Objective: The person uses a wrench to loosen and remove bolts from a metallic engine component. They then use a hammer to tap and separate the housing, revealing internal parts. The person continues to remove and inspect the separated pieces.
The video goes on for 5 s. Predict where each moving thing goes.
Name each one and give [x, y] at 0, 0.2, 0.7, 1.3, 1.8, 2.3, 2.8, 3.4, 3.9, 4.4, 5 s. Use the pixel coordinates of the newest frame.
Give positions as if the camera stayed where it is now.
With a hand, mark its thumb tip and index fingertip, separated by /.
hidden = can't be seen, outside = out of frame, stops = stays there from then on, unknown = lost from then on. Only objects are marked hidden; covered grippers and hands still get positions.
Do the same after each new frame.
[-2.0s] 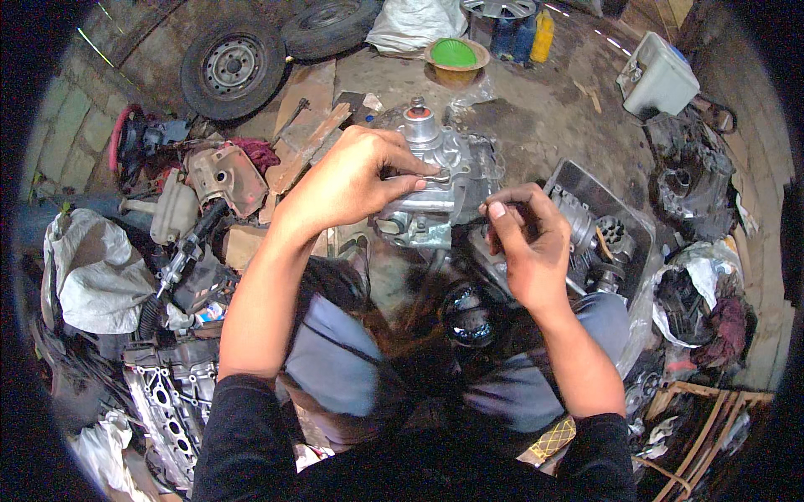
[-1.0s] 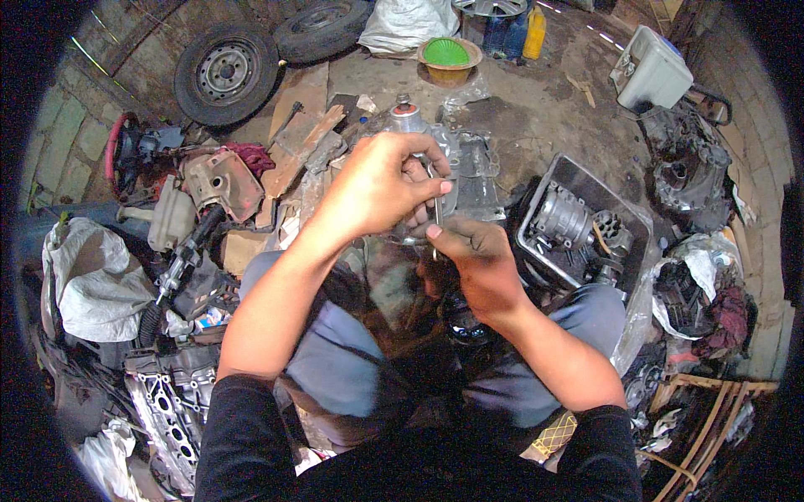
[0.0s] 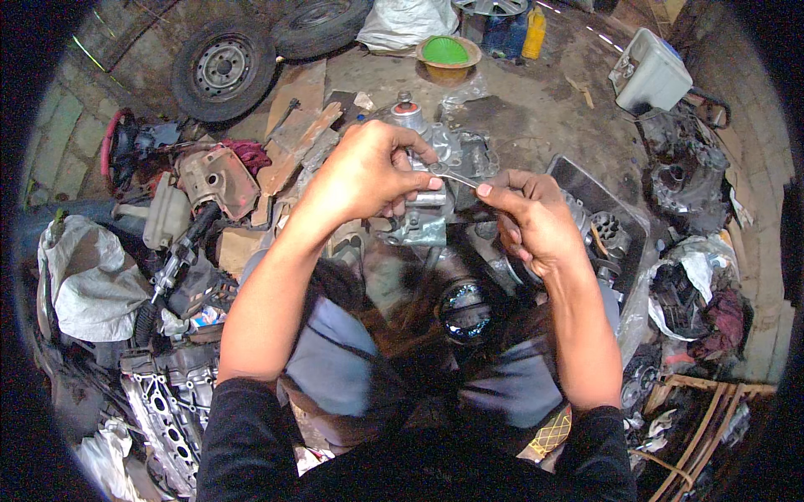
silver combination wrench: [470, 184] [469, 174] [470, 156] [451, 149] [493, 106] [447, 158] [430, 157] [433, 166] [429, 175] [418, 219] [424, 214]
left hand: [436, 185]/[427, 167] [435, 185]/[428, 164] [440, 188]/[444, 159] [431, 184]/[430, 154] [425, 159]/[415, 156] [438, 129]/[461, 143] [420, 165]/[427, 146] [423, 169]/[426, 157] [422, 187]/[427, 168] [437, 192]/[426, 173] [445, 189]/[433, 175]
right hand: [479, 190]/[477, 197] [485, 177]/[495, 192] [482, 150]/[493, 160] [454, 138]/[451, 129] [512, 93]/[510, 90] [444, 233]/[433, 200] [537, 158]/[533, 119] [543, 164]/[536, 132] [516, 182]/[503, 159] [422, 280]/[409, 256] [424, 266]/[412, 248]

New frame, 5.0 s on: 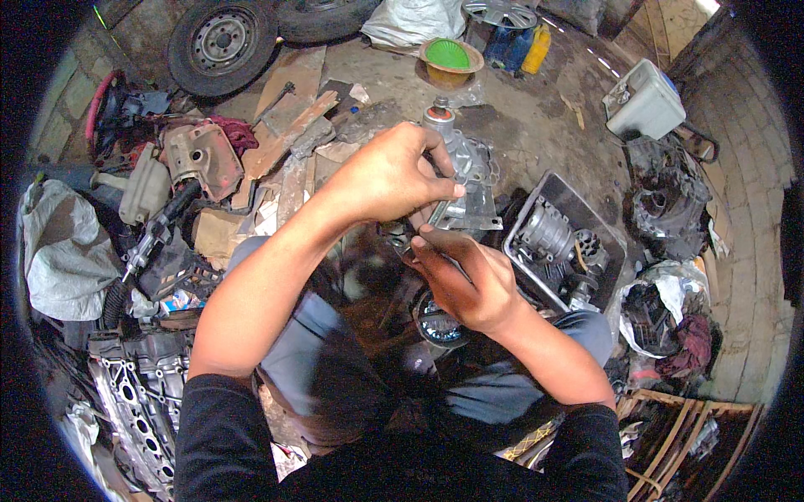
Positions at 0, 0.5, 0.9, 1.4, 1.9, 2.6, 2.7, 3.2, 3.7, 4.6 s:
silver combination wrench: [433, 216] [464, 214] [490, 209] [491, 194] [481, 165] [508, 131] [531, 124] [566, 134] [566, 134] [488, 188]
left hand: [457, 194]/[444, 178] [450, 182]/[449, 175] [452, 181]/[446, 181] [449, 183]/[446, 178] [441, 181]/[443, 171] [442, 172]/[451, 158] [447, 180]/[456, 163] [457, 177]/[455, 162] [463, 178]/[462, 162] [452, 147]/[458, 147]
right hand: [428, 268]/[420, 249] [471, 256]/[482, 237] [516, 241]/[520, 221] [523, 208]/[519, 201] [505, 165]/[498, 155] [524, 136]/[522, 127] [545, 135]/[544, 127] [577, 144]/[578, 139] [579, 141]/[579, 135] [512, 204]/[511, 189]

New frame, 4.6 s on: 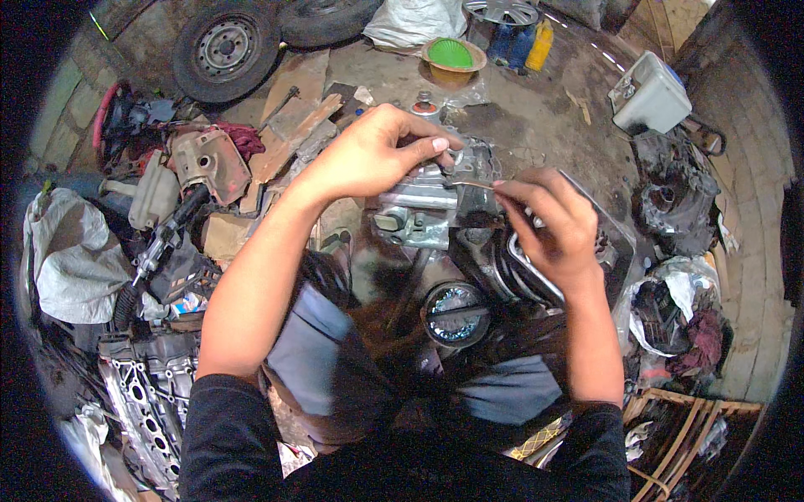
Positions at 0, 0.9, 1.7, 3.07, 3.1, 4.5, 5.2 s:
silver combination wrench: [485, 186] [477, 183] [478, 183] [469, 183] [469, 184] [492, 164] [483, 182]
left hand: [447, 146]/[455, 145] [443, 123]/[441, 141] [448, 120]/[442, 142] [448, 118]/[442, 143] [447, 118]/[441, 144] [452, 122]/[445, 145] [452, 124]/[445, 144]
right hand: [510, 202]/[507, 186] [506, 217]/[488, 185] [505, 206]/[494, 184] [494, 216]/[478, 189] [497, 212]/[481, 186] [517, 182]/[508, 161] [519, 213]/[504, 177]

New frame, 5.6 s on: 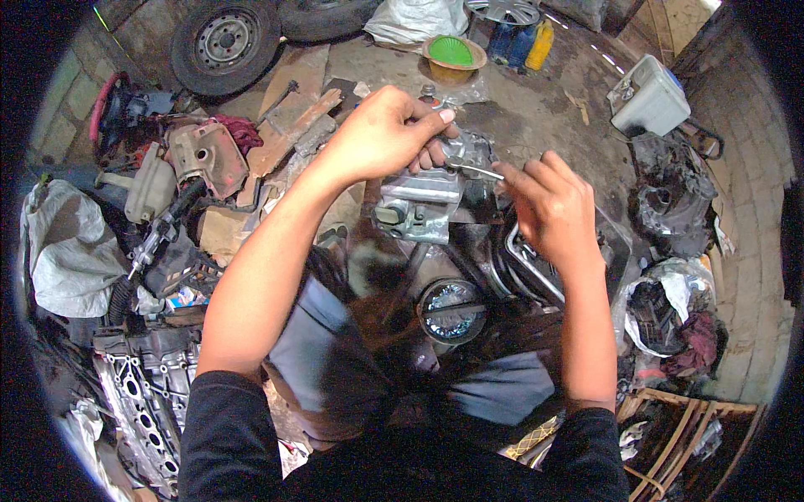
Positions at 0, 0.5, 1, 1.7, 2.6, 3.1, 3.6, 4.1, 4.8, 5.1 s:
silver combination wrench: [486, 173] [496, 161] [482, 177] [490, 176] [484, 158] [462, 138] [482, 120] [485, 113] [467, 108] [464, 111]
left hand: [454, 116]/[448, 139] [456, 118]/[445, 141] [458, 121]/[447, 140] [458, 122]/[450, 140] [457, 122]/[446, 134] [452, 89]/[454, 103] [455, 87]/[451, 101] [491, 136]/[486, 132] [469, 119]/[462, 123] [468, 122]/[460, 124]
right hand: [515, 194]/[503, 168] [525, 178]/[517, 158] [513, 207]/[506, 174] [517, 195]/[518, 183] [518, 173]/[498, 145] [490, 142]/[464, 115] [498, 106]/[468, 74] [511, 103]/[497, 52] [513, 108]/[515, 57] [507, 110]/[509, 62]

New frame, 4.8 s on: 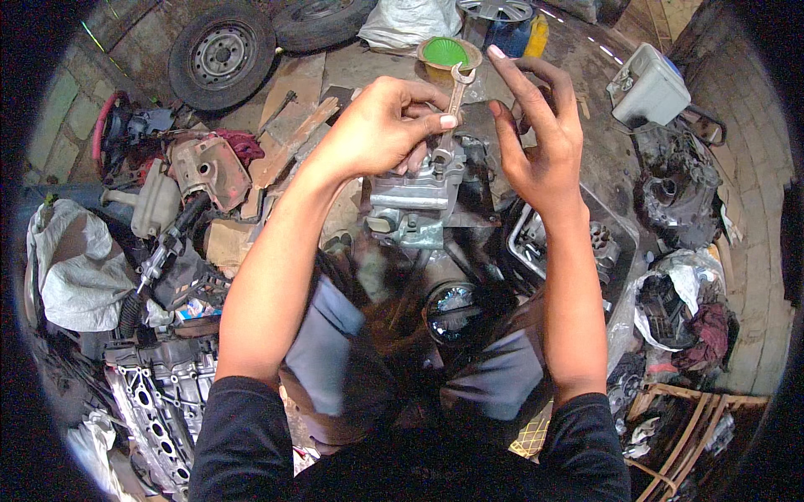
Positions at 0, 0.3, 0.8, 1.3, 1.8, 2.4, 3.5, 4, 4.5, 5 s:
silver combination wrench: [452, 113] [449, 116] [449, 127] [452, 124] [446, 124] [448, 129] [478, 128] [455, 171] [432, 202] [429, 220]
small steel bolt: [441, 161] [441, 162] [440, 166] [442, 164] [440, 165] [439, 164] hidden hidden hidden [441, 177]
left hand: [454, 124]/[448, 129] [453, 127]/[447, 130] [445, 134]/[443, 133] [447, 133]/[446, 130] [441, 137]/[441, 139] [446, 147]/[444, 144] [453, 147]/[450, 138] [467, 136]/[467, 144] [457, 151]/[467, 151] [369, 53]/[378, 64]
right hand: [498, 109]/[493, 57] [491, 112]/[487, 63] [445, 110]/[460, 83] [445, 99]/[459, 92] [438, 102]/[448, 91] [446, 119]/[438, 85] [481, 137]/[487, 104] [469, 229]/[466, 188] [426, 275]/[416, 232] [404, 272]/[409, 246]

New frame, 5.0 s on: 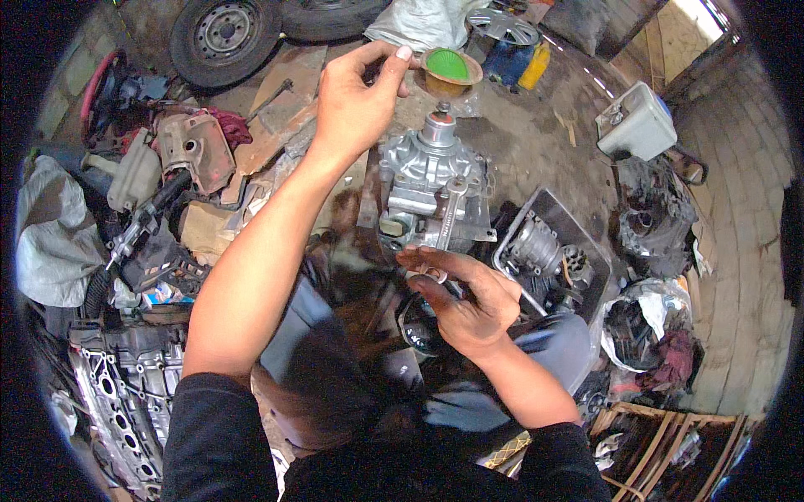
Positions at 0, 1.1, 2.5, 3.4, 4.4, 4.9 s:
silver combination wrench: [446, 228] [502, 195] [607, 215] [619, 244] [565, 210] hidden
small steel bolt: [457, 188] [455, 186] [460, 182] [462, 143] [522, 189] [566, 211]
left hand: [408, 54]/[411, 67] [413, 61]/[414, 78] [460, 192]/[462, 179] [463, 152]/[451, 144] [523, 178]/[518, 169] [579, 197]/[565, 181]
right hand: [414, 278]/[425, 252] [550, 187]/[524, 199] [630, 189]/[618, 188] [645, 215]/[637, 214] [534, 200]/[532, 187] [572, 210]/[564, 203]

